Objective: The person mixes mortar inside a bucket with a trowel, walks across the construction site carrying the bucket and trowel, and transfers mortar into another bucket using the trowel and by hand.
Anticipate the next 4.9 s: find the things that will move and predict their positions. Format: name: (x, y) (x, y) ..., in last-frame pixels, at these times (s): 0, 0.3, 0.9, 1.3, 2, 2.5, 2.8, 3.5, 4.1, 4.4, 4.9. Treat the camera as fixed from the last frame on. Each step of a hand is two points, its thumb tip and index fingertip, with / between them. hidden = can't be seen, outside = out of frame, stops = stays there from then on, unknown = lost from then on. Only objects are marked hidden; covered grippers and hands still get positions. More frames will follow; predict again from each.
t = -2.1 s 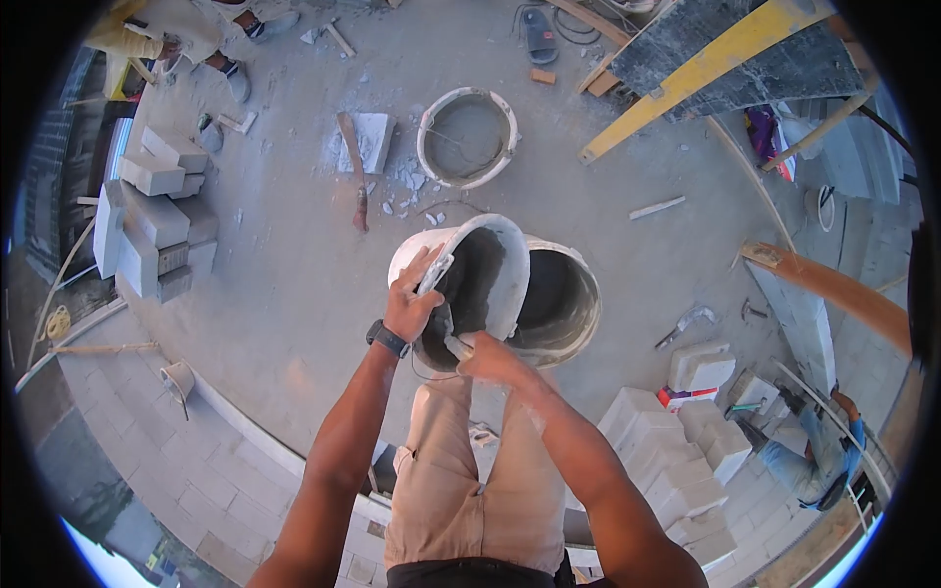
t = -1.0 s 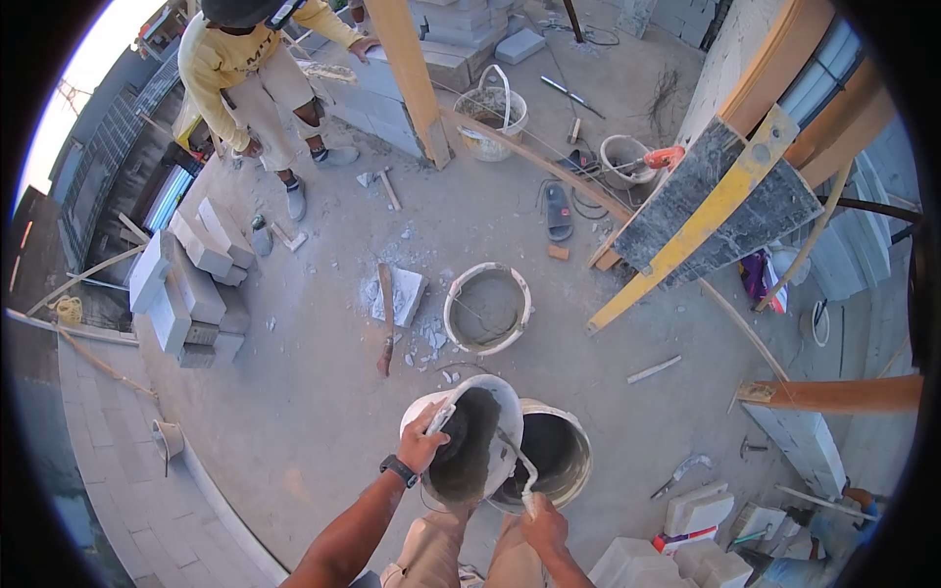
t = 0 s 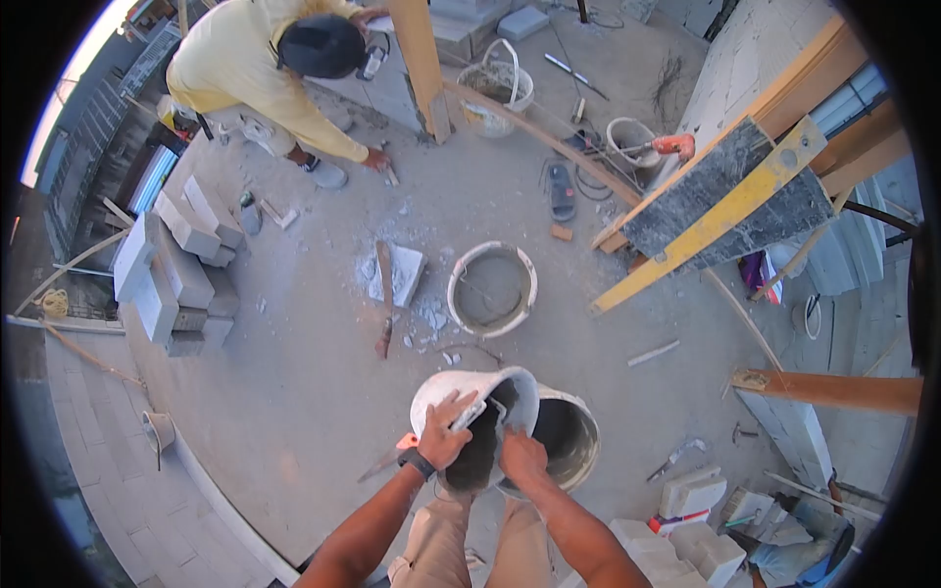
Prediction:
white plastic bucket: (473, 422) (475, 420) (475, 424) (479, 425) (485, 430) (493, 434) (498, 435) (491, 434) (497, 431) (499, 428) (488, 428)
mortar trowel: (500, 415) (469, 460) (495, 429) (479, 478) (566, 469) (515, 426) (493, 441) (522, 479) (585, 478) (619, 484) (498, 429)
left hand: (467, 439)/(475, 397) (471, 431)/(477, 392) (477, 447)/(487, 409) (480, 450)/(487, 414) (464, 435)/(465, 394) (478, 448)/(480, 406) (485, 463)/(500, 428) (480, 466)/(490, 433) (477, 446)/(480, 409) (476, 444)/(480, 407) (490, 458)/(494, 420)
right hand: (509, 450)/(509, 435) (482, 481)/(483, 470) (501, 453)/(503, 444) (481, 498)/(481, 484) (562, 517)/(571, 499) (535, 460)/(536, 447) (504, 464)/(503, 455) (540, 528)/(541, 510) (625, 492)/(623, 485) (653, 508)/(653, 499) (522, 462)/(521, 447)

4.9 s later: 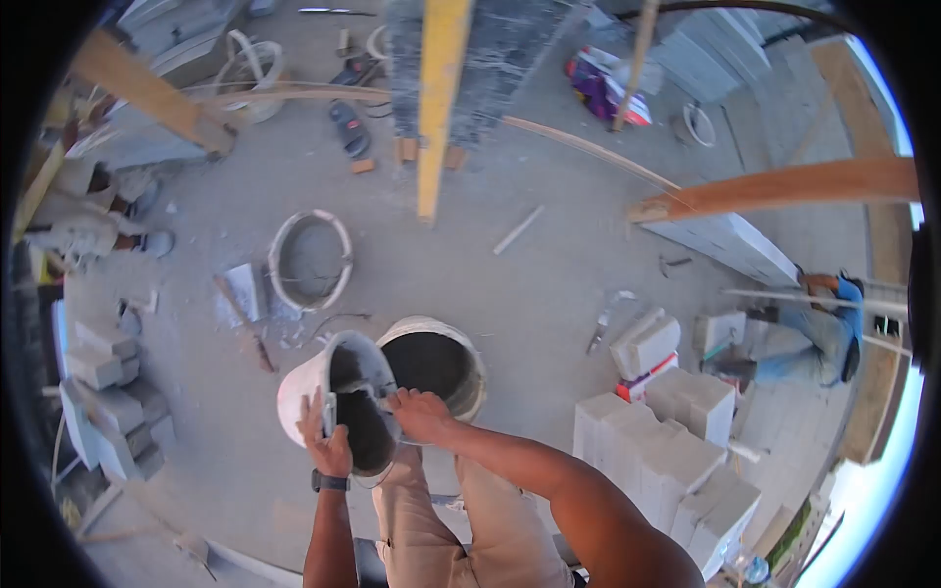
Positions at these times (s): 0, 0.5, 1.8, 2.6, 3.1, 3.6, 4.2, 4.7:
white plastic bucket: (338, 401) (351, 394) (358, 406) (402, 403) (401, 402) (403, 401) (407, 399) (366, 412)
mortar trowel: (368, 392) (379, 428) (394, 374) (497, 435) (482, 420) hidden hidden (471, 385)
left hand: (355, 428)/(341, 391) (347, 425)/(331, 387) (364, 437)/(361, 398) (467, 424)/(465, 387) (468, 424)/(463, 389) (465, 423)/(463, 390) (469, 423)/(462, 391) (362, 439)/(345, 418)
right hand: (406, 414)/(401, 399) (409, 450)/(403, 439) (425, 401)/(419, 386) (499, 455)/(505, 444) (492, 446)/(494, 427) (468, 460)/(468, 441) (464, 457)/(456, 440) (490, 430)/(498, 418)

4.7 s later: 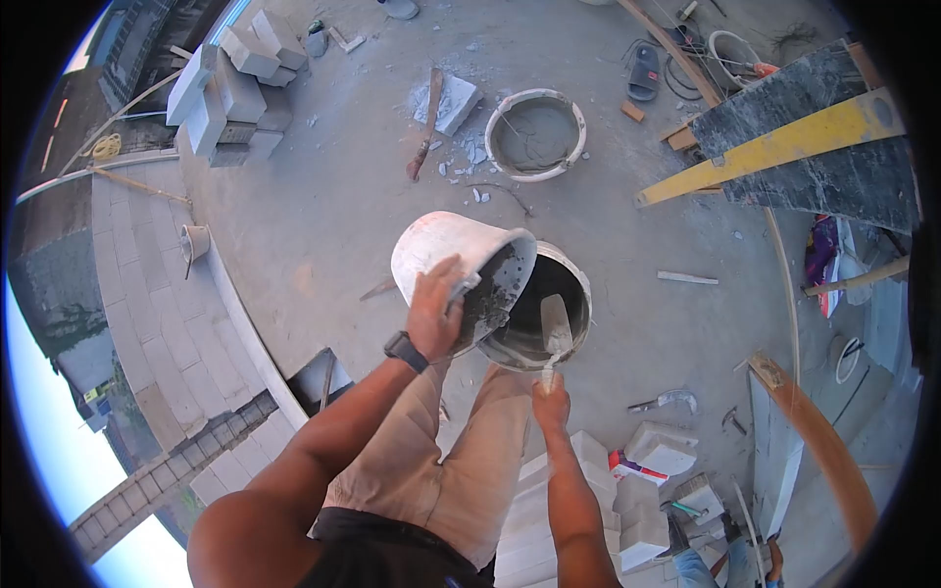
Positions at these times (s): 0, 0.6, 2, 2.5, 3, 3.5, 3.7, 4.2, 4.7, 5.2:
white plastic bucket: (465, 279) (412, 245) (348, 222) stops
mortar trowel: (556, 335) (549, 330) (501, 330) (504, 334) (518, 343) (552, 317) (570, 311) (495, 303) (525, 334) (548, 337)
left hand: (455, 302)/(463, 275) (364, 242)/(361, 230) (517, 115)/(521, 124) (512, 124)/(506, 136) (527, 136)/(525, 138) (530, 256)/(524, 240) (526, 251)/(526, 240) (528, 257)/(533, 243) stops
right hand: (534, 381)/(548, 377) (523, 362)/(534, 367) (463, 349)/(463, 357) (465, 352)/(466, 360) (482, 366)/(484, 371) (530, 343)/(544, 339) (554, 320)/(566, 319) (490, 300)/(487, 299) (501, 335)/(510, 342) (516, 342)/(515, 350)

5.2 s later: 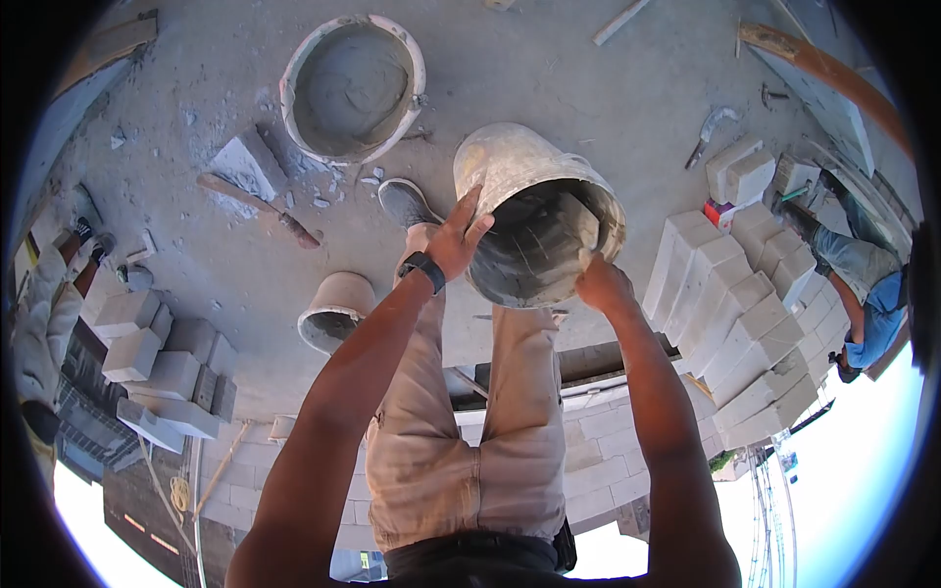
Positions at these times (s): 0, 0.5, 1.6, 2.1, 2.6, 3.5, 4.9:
mortar trowel: (582, 232) (513, 236) (534, 299) (598, 310) (648, 315) (641, 291) (586, 275)
pinkish-white mortar bucket with wire handle: (353, 90) (353, 90) (351, 119) (485, 433) (543, 338) (523, 283) (514, 302)
left hand: (490, 220)/(477, 186) (489, 219)/(473, 188) (318, 143)/(323, 158) outside/(553, 586) (530, 469)/(525, 472) (469, 366)/(452, 360) (569, 337)/(543, 351)
right hand: (565, 274)/(568, 274) (511, 268)/(514, 276) (518, 367)/(524, 363) (577, 365)/(580, 366) (623, 350)/(625, 353) (598, 329)/(593, 325) (594, 332)/(601, 316)

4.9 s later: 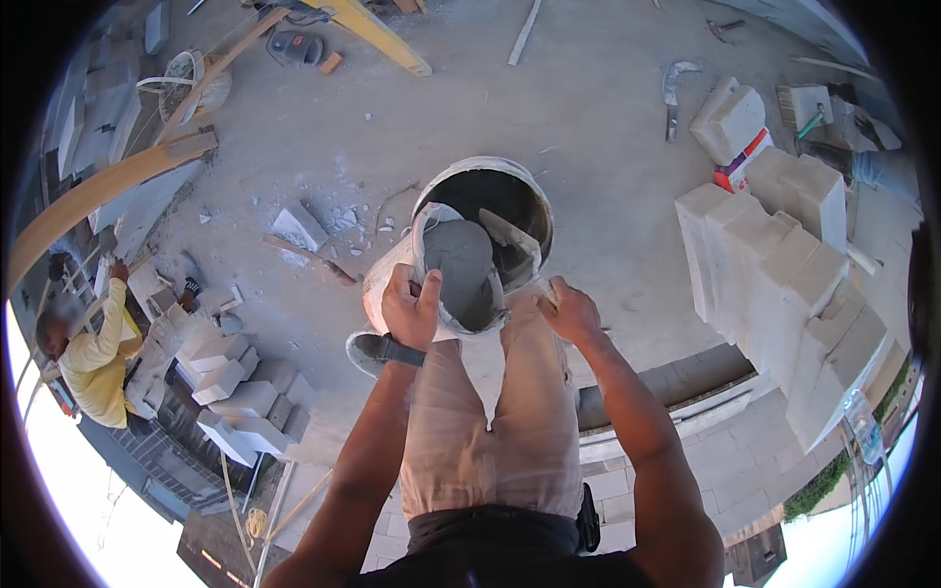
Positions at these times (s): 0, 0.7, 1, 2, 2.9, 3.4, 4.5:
mortar trowel: (516, 248) (506, 252) (506, 274) (496, 243) (487, 262) (453, 269) (474, 313)
pinkish-white mortar bucket with wire handle: (438, 275) (469, 270) (455, 264) (436, 268) (441, 274) (434, 284) (430, 280)
left hand: (435, 273)/(418, 288) (472, 242)/(452, 249) (477, 244)/(458, 252) (460, 257)/(438, 266) (442, 273)/(422, 288) (401, 296)/(388, 312) (429, 283)/(415, 303)
right hand: (539, 301)/(554, 288) (549, 298)/(548, 274) (533, 285)/(518, 261) (534, 249)/(529, 235) (532, 271)/(512, 248) (498, 285)/(490, 264) (483, 310)/(505, 319)

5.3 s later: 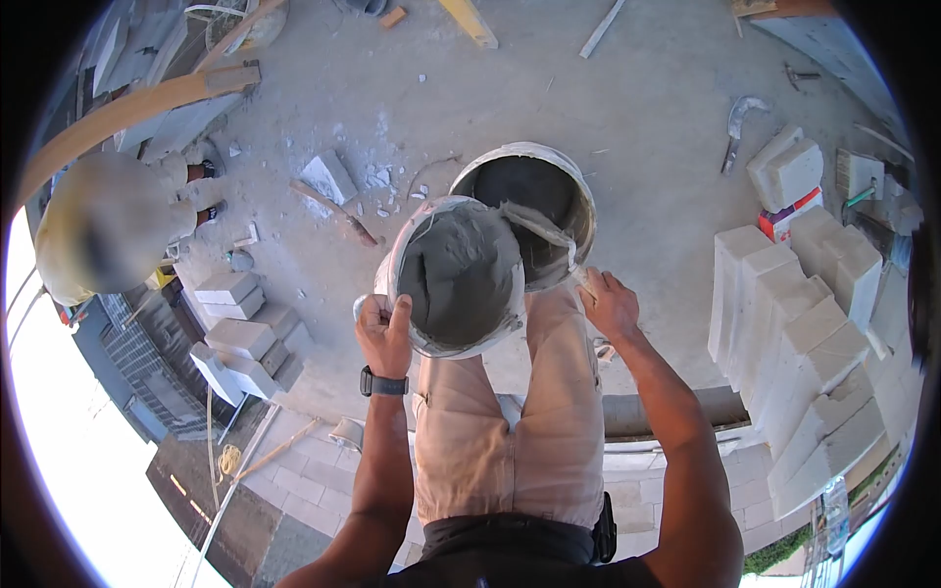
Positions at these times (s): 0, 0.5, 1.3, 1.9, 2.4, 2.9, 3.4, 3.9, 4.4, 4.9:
mortar trowel: (547, 235) (502, 243) (509, 305) (546, 249) (555, 230) (554, 250) (509, 230) (515, 257) (519, 227) (510, 218)
pinkish-white mortar bucket with wire handle: (453, 276) (455, 274) (466, 268) (459, 267) (454, 268) (442, 262) (443, 262) (439, 262) stops
left hand: (405, 296)/(394, 316) (465, 290)/(448, 307) (483, 291)/(464, 303) (451, 273)/(436, 290) (411, 273)/(402, 288) (415, 259)/(406, 275) (462, 275)/(441, 283) (435, 270)/(418, 285) (440, 273)/(422, 286) (427, 276)/(409, 291)
right hand: (578, 295)/(588, 271) (535, 269)/(528, 243) (511, 325)/(524, 324) (580, 304)/(588, 281) (581, 285)/(590, 264) (582, 289)/(591, 266) (521, 240)/(523, 215) (580, 265)/(582, 240) (542, 240)/(542, 218) (532, 235)/(527, 206)

